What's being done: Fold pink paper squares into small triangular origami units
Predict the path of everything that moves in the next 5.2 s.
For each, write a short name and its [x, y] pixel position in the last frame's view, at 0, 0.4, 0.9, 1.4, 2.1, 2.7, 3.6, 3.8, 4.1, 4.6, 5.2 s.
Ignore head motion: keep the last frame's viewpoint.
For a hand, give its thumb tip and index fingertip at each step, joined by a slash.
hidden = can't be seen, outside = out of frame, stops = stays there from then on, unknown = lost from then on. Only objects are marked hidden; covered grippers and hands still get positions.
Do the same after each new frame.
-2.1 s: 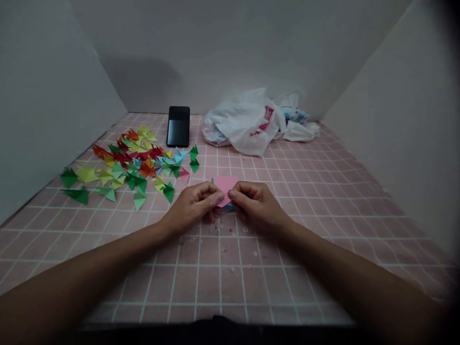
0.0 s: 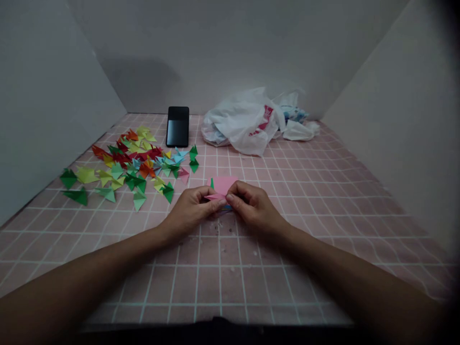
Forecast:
pink folded origami paper: [218, 197] [221, 200] [220, 196] [222, 193] [226, 195] [224, 200] [219, 206] [219, 208] [217, 210] [217, 206] [220, 200]
left hand: [228, 201]/[221, 206] [226, 197]/[219, 209] [221, 192]/[214, 204] [223, 193]/[218, 204] [225, 197]/[221, 210] [224, 196]/[219, 210] [223, 193]/[219, 202] [224, 195]/[219, 204] [224, 195]/[217, 203] [220, 192]/[213, 200] [223, 192]/[218, 200]
right hand: [226, 196]/[234, 205] [225, 195]/[233, 205] [226, 189]/[233, 204] [228, 188]/[230, 199] [233, 182]/[232, 196] [229, 185]/[233, 208] [221, 199]/[227, 209] [221, 202]/[229, 212] [219, 204]/[224, 212] [213, 208]/[221, 216] [216, 204]/[225, 213]

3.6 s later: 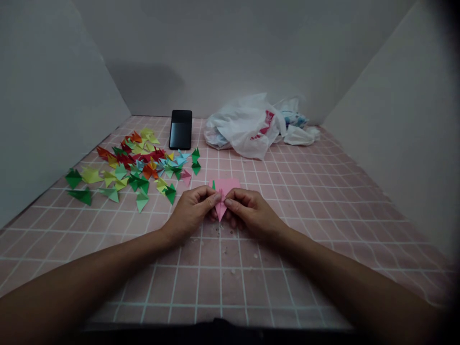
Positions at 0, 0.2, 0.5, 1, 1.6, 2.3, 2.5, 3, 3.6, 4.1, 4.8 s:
pink folded origami paper: [221, 208] [220, 210] [219, 212] [219, 208] [222, 202] [223, 200] [223, 203] [226, 208] [227, 202] [225, 204] [221, 192]
left hand: [225, 195]/[221, 204] [226, 197]/[221, 206] [226, 197]/[219, 205] [222, 194]/[215, 202] [225, 194]/[220, 202] [228, 197]/[221, 205] [229, 198]/[221, 207] [232, 210]/[221, 221] [228, 201]/[220, 209] [227, 201]/[214, 210] [222, 191]/[218, 202]
right hand: [223, 201]/[229, 211] [223, 204]/[230, 214] [221, 206]/[225, 214] [215, 210]/[223, 218] [218, 206]/[226, 215] [224, 200]/[230, 210] [223, 200]/[231, 211] [227, 195]/[234, 212] [230, 191]/[236, 206] [224, 198]/[234, 209] [232, 201]/[220, 200]

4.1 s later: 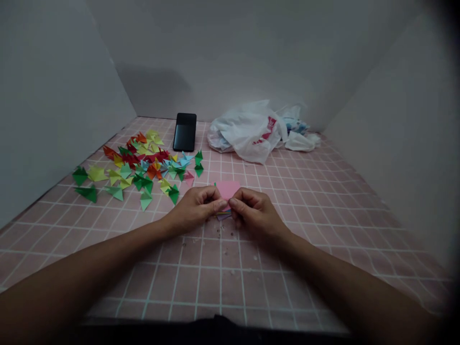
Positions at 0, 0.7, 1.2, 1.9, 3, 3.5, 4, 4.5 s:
pink folded origami paper: [227, 205] [224, 194] [225, 201] [227, 204] [228, 208] [230, 203] stops
left hand: [230, 203]/[217, 211] [225, 193]/[221, 203] [227, 197]/[221, 202] [230, 204]/[225, 204] [228, 205]/[224, 202] [230, 205]/[227, 197] [231, 206]/[225, 207] [232, 204]/[225, 208]
right hand: [227, 200]/[236, 211] [234, 203]/[223, 201] [227, 199]/[234, 209] [230, 199]/[237, 207] [231, 204]/[234, 202] [234, 199]/[236, 194] [232, 200]/[235, 190] [230, 206]/[230, 189]

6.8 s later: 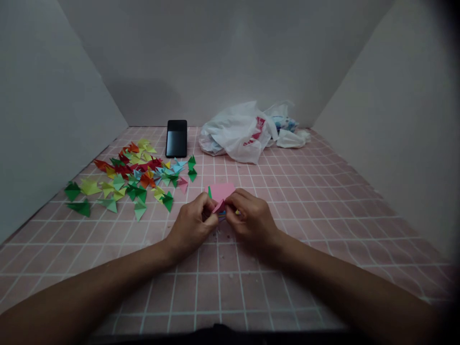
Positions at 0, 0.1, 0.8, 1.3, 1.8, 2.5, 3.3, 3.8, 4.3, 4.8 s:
left hand: [214, 213]/[214, 214] [212, 213]/[214, 214] [211, 211]/[212, 212] [210, 212]/[213, 212] [211, 211]/[214, 214] [209, 209]/[215, 211] [224, 216]/[223, 210] [216, 203]/[213, 201] [209, 202]/[218, 206] [208, 202]/[218, 208]
right hand: [230, 206]/[227, 213] [231, 207]/[227, 215] [220, 205]/[221, 212] [220, 202]/[221, 211] [222, 199]/[225, 212] [225, 200]/[228, 211] [224, 205]/[227, 209] [220, 209]/[219, 213] [226, 207]/[224, 211] [227, 205]/[224, 205]

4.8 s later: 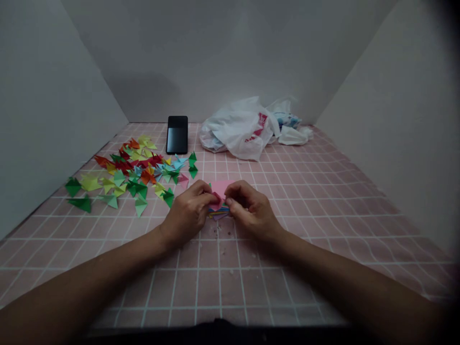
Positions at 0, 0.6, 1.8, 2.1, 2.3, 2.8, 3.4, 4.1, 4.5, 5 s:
pink folded origami paper: [217, 200] [217, 201] [216, 191] [217, 192] [218, 192] [215, 198] [216, 208] stops
left hand: [209, 198]/[219, 204] [211, 201]/[219, 206] [222, 201]/[220, 191] [220, 198]/[221, 193] [220, 197]/[219, 194] [216, 198]/[210, 192] [218, 204]/[213, 194] [222, 210]/[220, 198] stops
right hand: [228, 201]/[226, 201] [223, 214]/[213, 216] [226, 202]/[219, 204] [226, 204]/[216, 204] [225, 206]/[216, 206] [222, 206]/[219, 206] [217, 205]/[221, 203] [219, 207]/[221, 207] stops

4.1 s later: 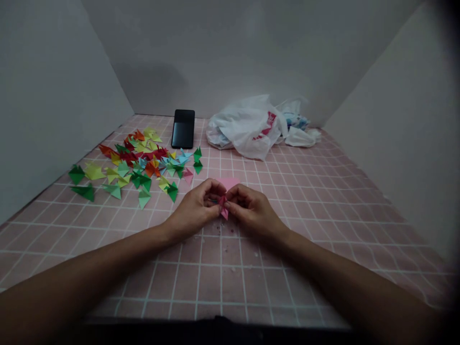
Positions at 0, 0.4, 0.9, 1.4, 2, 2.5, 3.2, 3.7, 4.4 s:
left hand: [227, 207]/[225, 194] [227, 204]/[224, 193] [228, 205]/[225, 194] [226, 199]/[224, 196] [226, 198]/[225, 199] [224, 198]/[225, 201] stops

